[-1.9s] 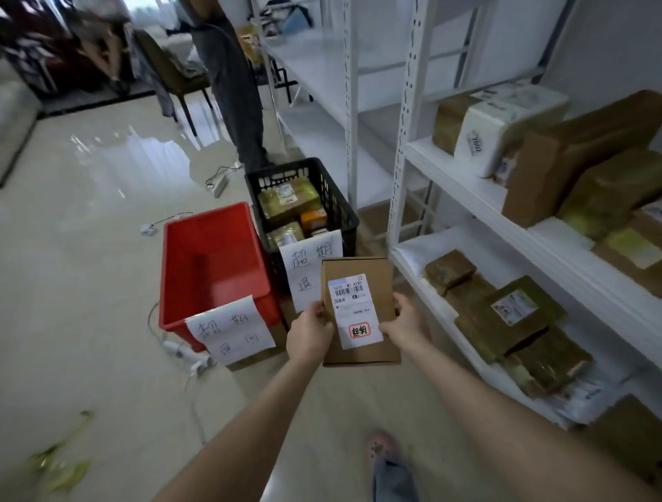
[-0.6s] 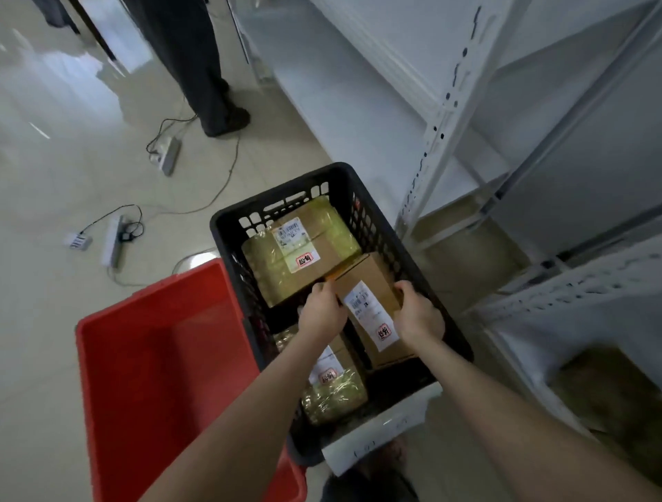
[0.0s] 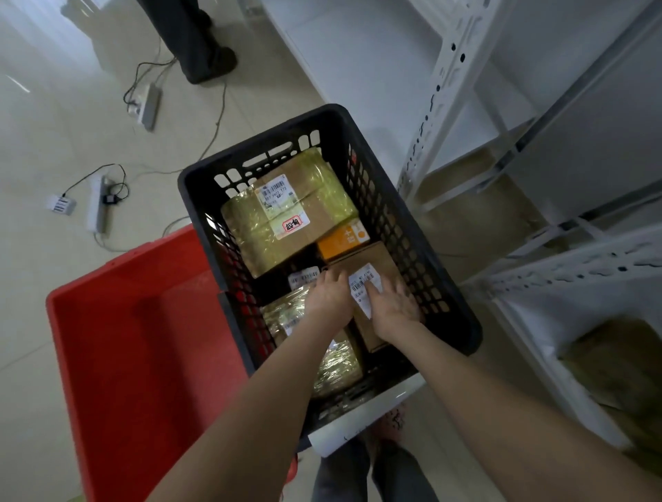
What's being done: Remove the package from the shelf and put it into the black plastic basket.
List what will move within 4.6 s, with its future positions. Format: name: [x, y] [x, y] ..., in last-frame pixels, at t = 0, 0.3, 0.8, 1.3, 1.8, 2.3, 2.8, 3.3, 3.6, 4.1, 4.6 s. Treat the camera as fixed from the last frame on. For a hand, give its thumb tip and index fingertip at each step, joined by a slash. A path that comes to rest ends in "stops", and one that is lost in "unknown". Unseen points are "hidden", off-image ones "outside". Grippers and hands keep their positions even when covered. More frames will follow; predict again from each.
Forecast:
flat brown box with white label and red stamp: [369, 293] [370, 295] [368, 277] stops
left hand: [343, 303]/[340, 265] [351, 311]/[350, 266] [489, 387]/[504, 320] outside unknown
right hand: [378, 319]/[369, 276] [383, 319]/[384, 268] [547, 415]/[591, 357] outside unknown

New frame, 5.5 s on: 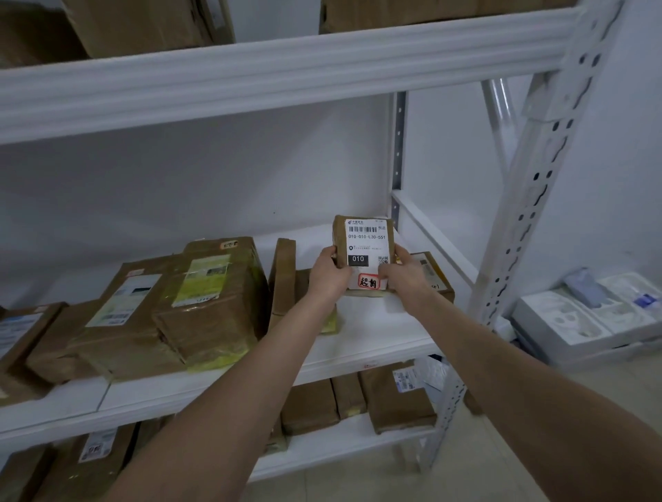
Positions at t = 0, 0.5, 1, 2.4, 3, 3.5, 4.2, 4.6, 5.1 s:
small brown parcel labelled 010: [364, 254] [341, 280] [259, 427] outside outside outside outside outside hidden
left hand: [349, 267]/[337, 248] [331, 301]/[298, 269] [247, 448]/[210, 414] outside outside outside outside outside outside
right hand: [377, 276]/[383, 247] [354, 291]/[363, 251] [263, 435]/[284, 369] outside outside outside outside outside outside

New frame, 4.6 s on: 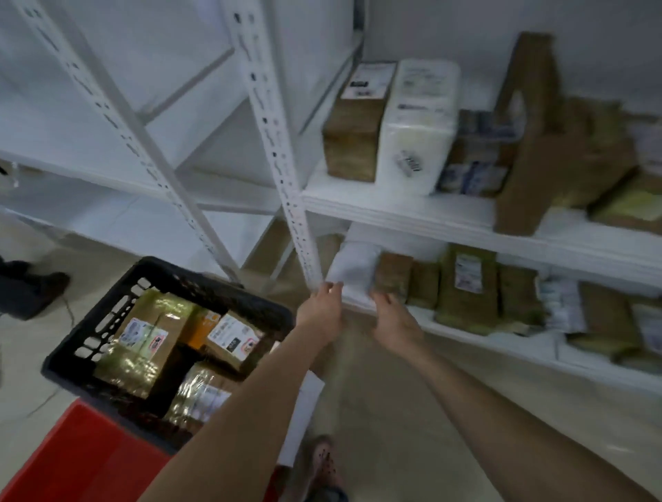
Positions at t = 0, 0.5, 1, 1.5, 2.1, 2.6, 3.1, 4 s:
left hand: [342, 318]/[338, 280] outside outside outside outside outside outside outside
right hand: [372, 321]/[372, 287] outside outside outside outside outside outside outside

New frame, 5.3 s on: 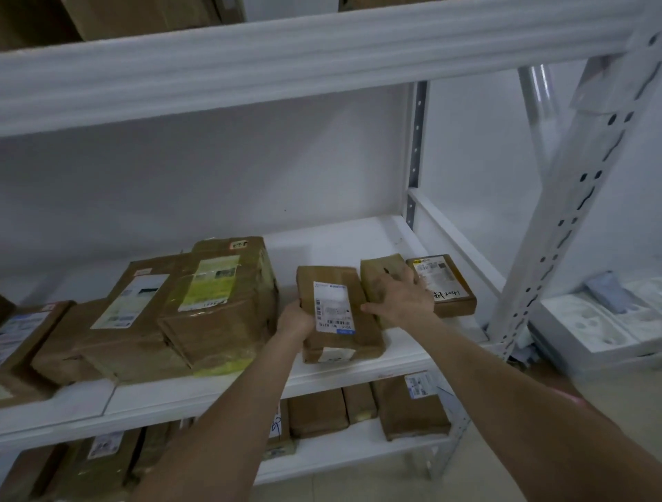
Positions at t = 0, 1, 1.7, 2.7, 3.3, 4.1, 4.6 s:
small yellow-taped parcel labelled 060: [385, 279] [321, 265] [327, 300] [199, 471] outside outside outside
flat brown box with blue-and-white label: [337, 313] [341, 328] stops
left hand: [315, 303]/[321, 313] [317, 285]/[316, 270] [311, 313]/[299, 271] [186, 477]/[184, 430] outside outside outside
right hand: [362, 308]/[380, 274] [362, 282]/[360, 266] [348, 297]/[359, 268] [226, 450]/[239, 412] outside outside outside

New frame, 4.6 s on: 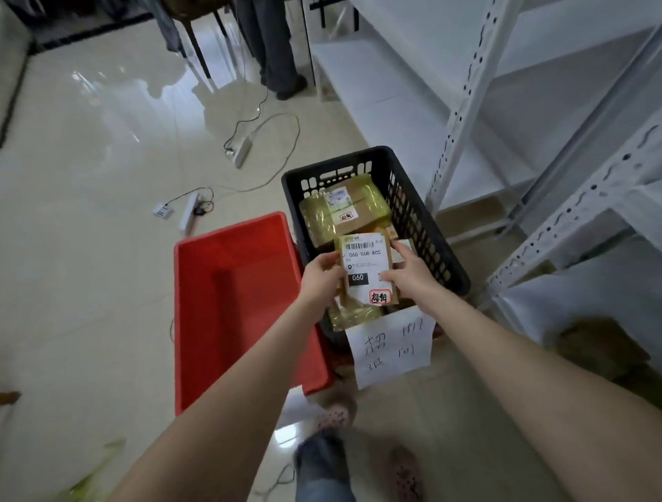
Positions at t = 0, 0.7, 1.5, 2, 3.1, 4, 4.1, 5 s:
small yellow-taped parcel labelled 060: [366, 270] [342, 281] [351, 300] [351, 300] hidden hidden hidden hidden
left hand: [343, 271]/[340, 255] [330, 272]/[333, 272] [403, 268]/[424, 226] outside unknown
right hand: [381, 274]/[391, 240] [354, 281]/[359, 264] [423, 274]/[448, 253] outside unknown

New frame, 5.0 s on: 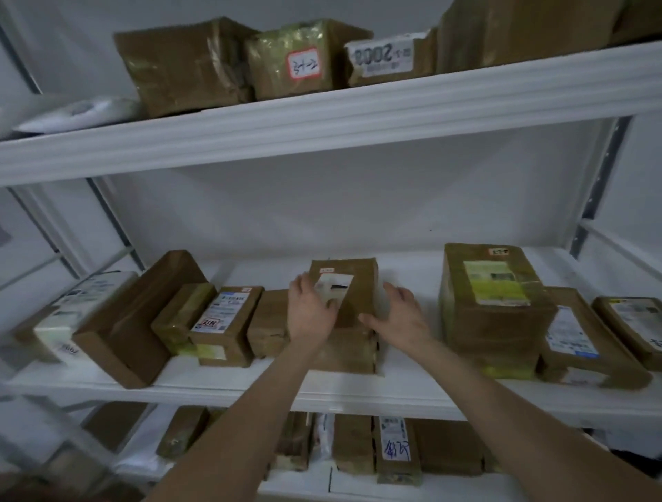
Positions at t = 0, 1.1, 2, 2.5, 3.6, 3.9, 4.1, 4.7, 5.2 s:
large brown box with pale label: [344, 311] [390, 312] [413, 315] stops
small brown box with crumpled label: [270, 322] [270, 322] [270, 322] [272, 321] [301, 295] [297, 298] [303, 295] [307, 299] [290, 341]
left hand: [332, 297]/[304, 272] [365, 323]/[351, 299] [264, 331]/[261, 306] [248, 314]/[255, 293] [269, 272]/[281, 282] [275, 284]/[281, 286] [281, 304]/[284, 291] [298, 314]/[301, 320] [273, 311]/[270, 291]
right hand: [359, 315]/[382, 283] [372, 338]/[367, 304] [268, 356]/[289, 308] [272, 326]/[294, 314] [322, 292]/[327, 298] [319, 322]/[324, 291] [314, 298]/[324, 290] [294, 320]/[319, 302] [304, 324]/[309, 312]

